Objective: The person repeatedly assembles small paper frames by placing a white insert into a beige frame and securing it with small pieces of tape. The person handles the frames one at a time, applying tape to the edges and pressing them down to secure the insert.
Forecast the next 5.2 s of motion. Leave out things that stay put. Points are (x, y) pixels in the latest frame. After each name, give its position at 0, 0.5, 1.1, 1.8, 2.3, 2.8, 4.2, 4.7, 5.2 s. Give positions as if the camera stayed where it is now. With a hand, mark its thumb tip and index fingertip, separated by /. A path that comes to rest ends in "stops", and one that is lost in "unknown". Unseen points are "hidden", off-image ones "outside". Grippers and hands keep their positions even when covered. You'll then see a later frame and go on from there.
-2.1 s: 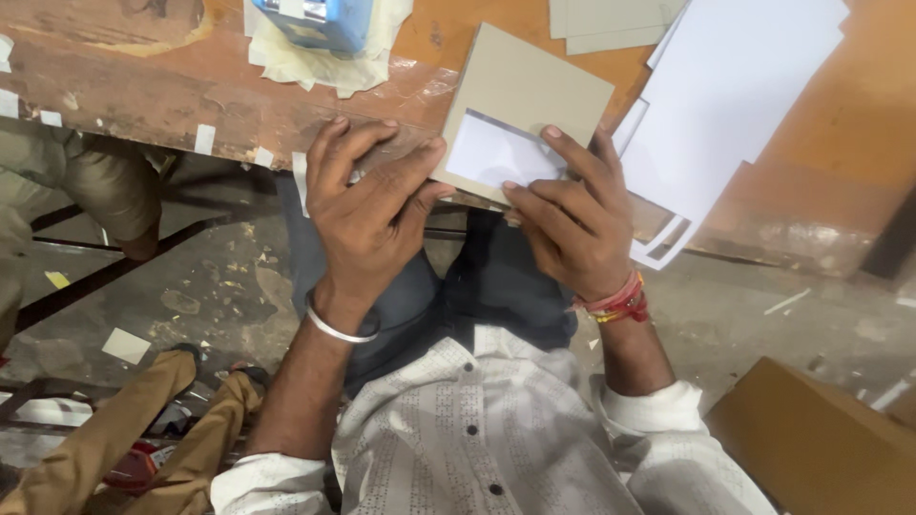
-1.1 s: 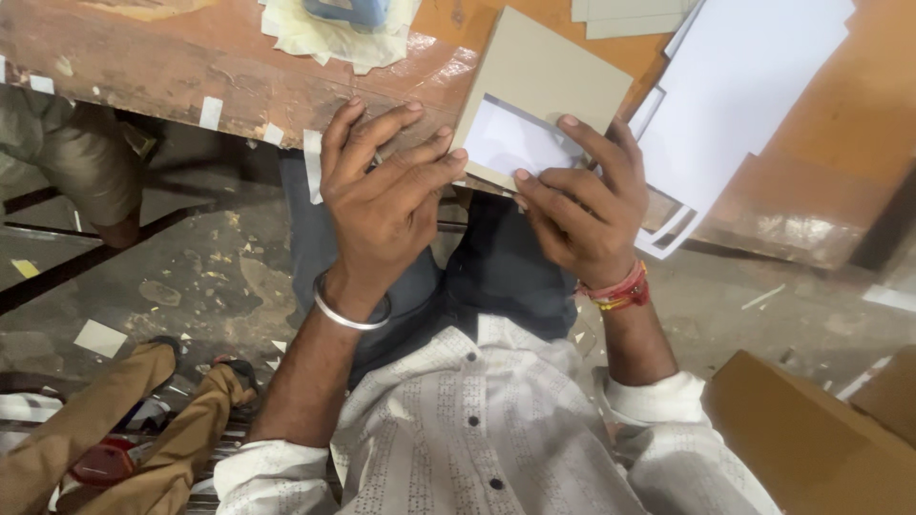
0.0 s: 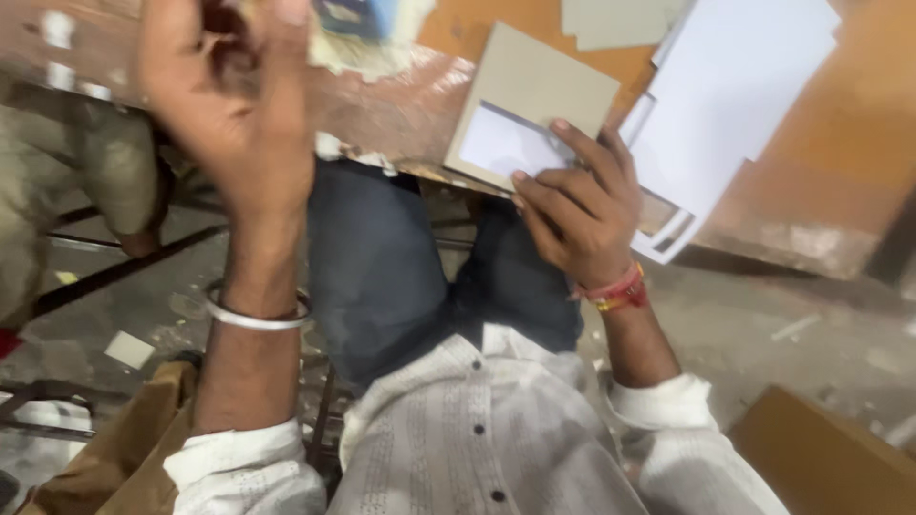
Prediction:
beige cardboard frame with window: (531, 112) (529, 119) (519, 132) (517, 140) (511, 155) (526, 146) (528, 139) (524, 143) (522, 147)
small piece of masking tape: hidden (336, 84) (475, 199) (474, 204) (474, 224) (493, 213) (477, 106) (470, 109) (467, 109)
small piece of masking tape: hidden (245, 57) (421, 181) (413, 179) (393, 191) (376, 172) (436, 140) (478, 228) (518, 215)
left hand: (303, 6)/(285, 43) (339, 85)/(251, 53) (472, 205)/(424, 182) (463, 204)/(414, 178) (464, 225)/(399, 187) (442, 218)/(382, 171) (469, 191)/(437, 128) (489, 219)/(472, 195) (516, 221)/(509, 229)
right hand: (521, 188)/(521, 181) (516, 189)/(516, 182) (507, 205)/(512, 196) (509, 203)/(512, 199) (510, 218)/(515, 222) (529, 207)/(538, 220) (531, 220)/(558, 167) (530, 225)/(557, 179) (535, 225)/(558, 180)

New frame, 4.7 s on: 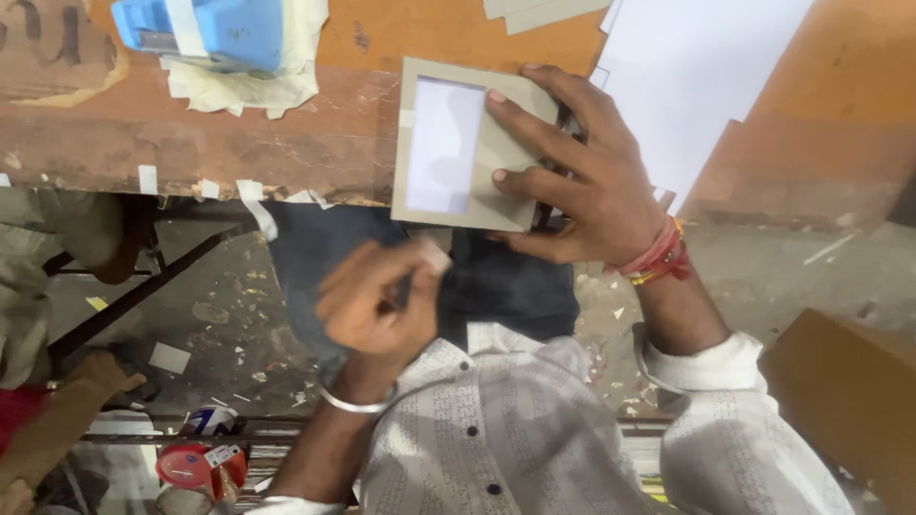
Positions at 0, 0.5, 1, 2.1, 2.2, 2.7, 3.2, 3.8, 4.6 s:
beige cardboard frame with window: (475, 146) (476, 147) (469, 168) (461, 176) (447, 188) (474, 154) (475, 142) (476, 137) (480, 136)
small piece of masking tape: (406, 119) (406, 116) (403, 132) (531, 190) (521, 203) hidden hidden hidden hidden
small piece of masking tape: (434, 257) (488, 218) (481, 240) (414, 123) (408, 131) (441, 84) (450, 70) (457, 65) (462, 60)
left hand: (445, 244)/(421, 224) (485, 227)/(482, 233) (427, 245)/(433, 243) (375, 135)/(299, 75) (375, 156)/(310, 95) (430, 236)/(412, 208) (421, 216)/(410, 210) outside/(132, 30) (143, 5)/outside
right hand: (498, 233)/(517, 183) (505, 231)/(517, 185) (492, 245)/(508, 200) (432, 346)/(446, 332) (435, 334)/(454, 315) (478, 244)/(442, 143) (477, 229)/(462, 153) (475, 222)/(470, 150) (477, 218)/(470, 145)

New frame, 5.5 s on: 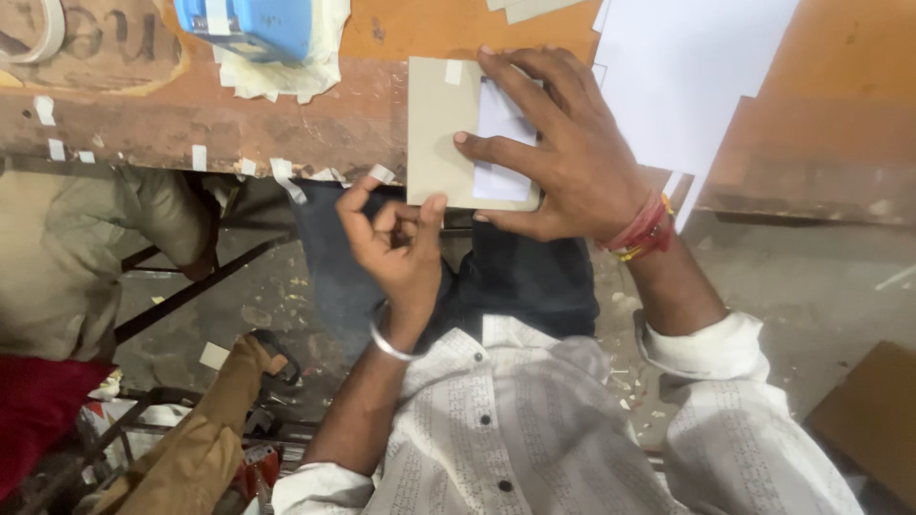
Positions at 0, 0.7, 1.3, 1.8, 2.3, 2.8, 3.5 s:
beige cardboard frame with window: (479, 134) (475, 135) (487, 120) (506, 114) (490, 120) (471, 111) (481, 103)
small piece of masking tape: (454, 72) (450, 72) (475, 52) (497, 46) (479, 51) (461, 37) (545, 81)
small piece of masking tape: (437, 199) (437, 209) (439, 183) (454, 176) (440, 180) (420, 169) (414, 64)
small piece of masking tape: (381, 173) (345, 184) (357, 227) (451, 277) (447, 283) (412, 252) hidden
left hand: (439, 197)/(377, 170) (443, 217)/(352, 190) (424, 255)/(366, 231) (460, 296)/(452, 281) (454, 301)/(448, 285) (422, 270)/(413, 250) (464, 199)/(412, 170)
right hand: (486, 214)/(466, 144) (488, 218)/(467, 145) (485, 204)/(476, 122) (494, 193)/(494, 113) (481, 203)/(479, 120) (521, 211)/(531, 100) (518, 187)/(527, 170)

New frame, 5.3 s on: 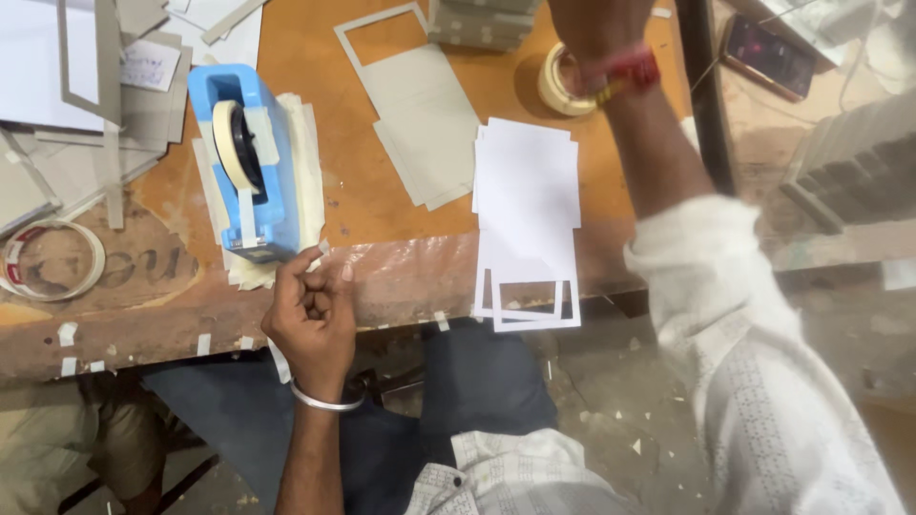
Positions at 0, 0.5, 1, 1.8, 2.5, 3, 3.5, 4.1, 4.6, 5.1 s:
white die-cut card blank with window: (531, 225) (531, 225) (531, 225) (517, 234) (470, 343) (465, 380) (478, 366) (474, 319) (495, 201) (499, 199)
small piece of masking tape: (321, 250) (325, 253) (334, 255) (386, 261) (406, 329) (362, 265) (382, 286) (374, 332) (362, 311) (372, 325)
left hand: (345, 273)/(320, 253) (344, 270)/(323, 256) (348, 267)/(332, 258) (418, 307)/(377, 262) (437, 384)/(404, 323) (416, 332)/(346, 275) (456, 327)/(374, 286) (424, 335)/(361, 314) (436, 320)/(352, 301) (444, 316)/(360, 296)

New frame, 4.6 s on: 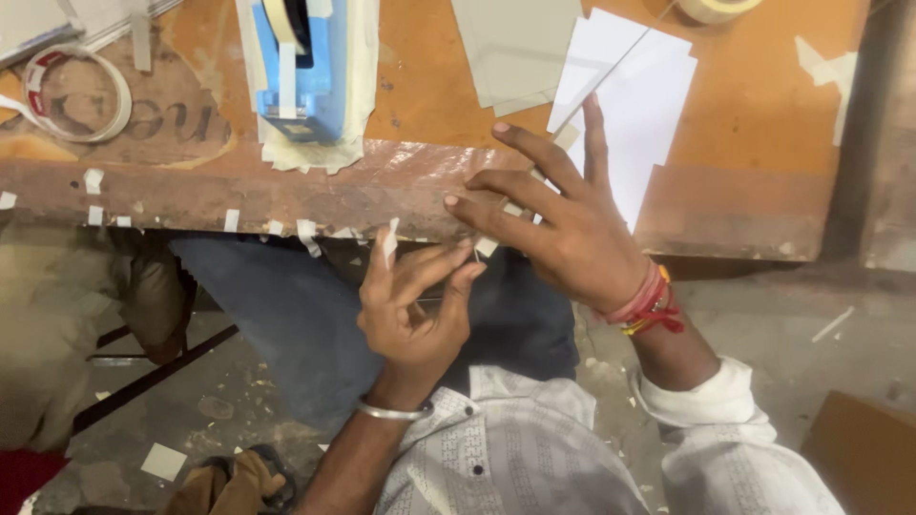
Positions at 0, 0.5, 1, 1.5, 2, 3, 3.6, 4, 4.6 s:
white die-cut card blank with window: (561, 132) (570, 121) (567, 122) (557, 129) (559, 130) (558, 136) (554, 138) (555, 142) (547, 160)
small piece of masking tape: (391, 240) (402, 259) (403, 268) (472, 261) (480, 254) (485, 249) (490, 253) hidden hidden
left hand: (473, 262)/(382, 227) (482, 260)/(394, 225) (482, 262)/(399, 236) (470, 263)/(461, 271) (479, 258)/(470, 270) (478, 259)/(436, 230) (487, 219)/(464, 186) (469, 234)/(468, 213) (460, 249)/(464, 230)
right hand: (490, 221)/(456, 205) (483, 236)/(454, 223) (475, 237)/(451, 221) (474, 226)/(448, 218) (471, 226)/(448, 216) (473, 230)/(454, 205) (498, 216)/(494, 158) (500, 224)/(505, 175) (519, 230)/(519, 221)

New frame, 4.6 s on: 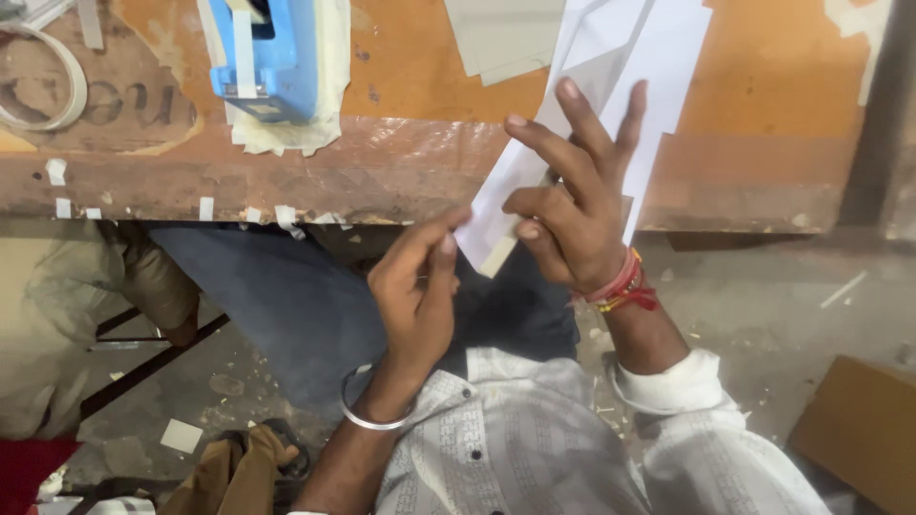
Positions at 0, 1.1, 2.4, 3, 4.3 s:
white die-cut card blank with window: (555, 136) (534, 131) (538, 119) (519, 111) (522, 115)
small piece of masking tape: hidden hidden (225, 38) (453, 266) (466, 252)
small piece of masking tape: hidden hidden hidden (386, 209) (400, 164)
left hand: (455, 236)/(461, 214) (487, 275)/(478, 260) (231, 69)/(89, 4) (448, 270)/(385, 200) (463, 240)/(396, 164)
right hand: (522, 222)/(522, 205) (482, 267)/(493, 239) (476, 265)/(488, 229) (456, 263)/(473, 227) (446, 277)/(476, 219)

